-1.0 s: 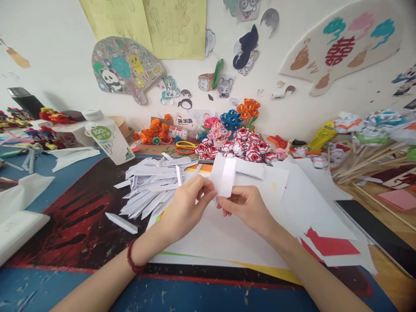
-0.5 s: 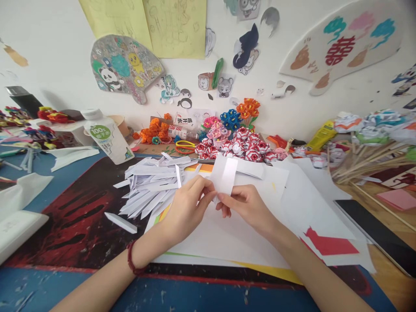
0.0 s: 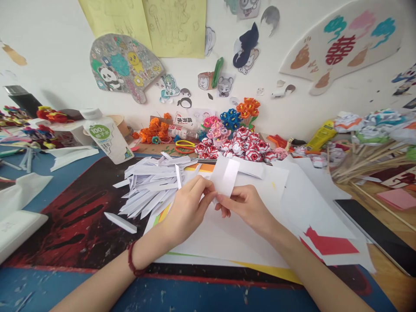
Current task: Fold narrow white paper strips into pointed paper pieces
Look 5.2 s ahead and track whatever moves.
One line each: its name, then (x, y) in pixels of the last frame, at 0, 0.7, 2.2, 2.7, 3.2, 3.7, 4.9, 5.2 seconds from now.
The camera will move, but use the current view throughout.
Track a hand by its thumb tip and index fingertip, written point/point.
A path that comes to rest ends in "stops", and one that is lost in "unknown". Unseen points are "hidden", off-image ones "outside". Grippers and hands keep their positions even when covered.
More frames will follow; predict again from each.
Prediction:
white paper strip: (225, 178) (226, 178) (228, 178) (230, 177) (234, 176) (237, 175) (225, 202) (222, 208)
left hand: (212, 193)/(210, 196) (213, 191)/(212, 186) (219, 195)/(208, 207) (219, 197)/(209, 210) (221, 198)/(218, 213) (220, 193)/(219, 211) (216, 191)/(210, 206) (209, 190)/(207, 197)
right hand: (217, 196)/(216, 206) (218, 196)/(218, 206) (221, 196)/(222, 200) (220, 197)/(223, 202) (223, 193)/(224, 199) (225, 191)/(230, 199) (220, 192)/(216, 194) unknown

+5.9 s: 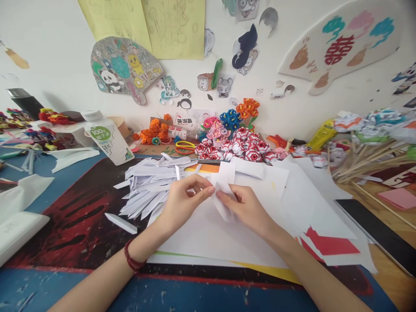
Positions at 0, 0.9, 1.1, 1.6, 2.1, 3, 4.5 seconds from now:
left hand: (214, 188)/(212, 191) (217, 188)/(212, 193) (216, 190)/(214, 194) (217, 191)/(211, 198) (217, 191)/(210, 199) (214, 188)/(213, 197) (214, 188)/(211, 193)
right hand: (218, 192)/(231, 205) (215, 197)/(225, 210) (216, 196)/(221, 207) (215, 196)/(219, 208) (215, 199)/(227, 209) (220, 197)/(245, 204) (220, 196)/(225, 203)

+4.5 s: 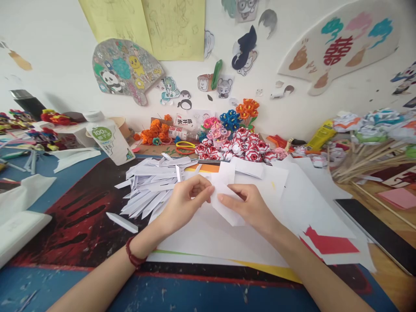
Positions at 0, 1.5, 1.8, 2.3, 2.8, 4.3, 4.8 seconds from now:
white paper strip: (227, 202) (224, 177) stops
left hand: (214, 187)/(211, 193) (208, 199)/(218, 198) (210, 198)/(215, 199) (214, 194)/(211, 190) (213, 192)/(209, 194) (213, 189)/(207, 188) (217, 191)/(209, 200)

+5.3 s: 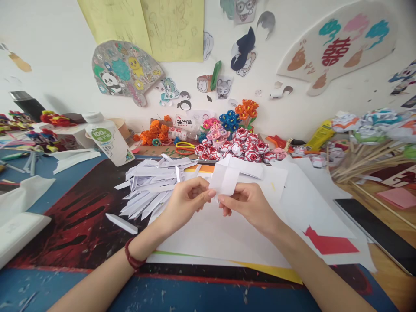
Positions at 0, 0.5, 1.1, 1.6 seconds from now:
left hand: (216, 191)/(210, 198) (216, 192)/(208, 201) (223, 196)/(215, 207) (225, 199)/(218, 209)
right hand: (219, 198)/(219, 202) (218, 199)/(219, 204) (222, 192)/(223, 199) (222, 191)/(228, 200)

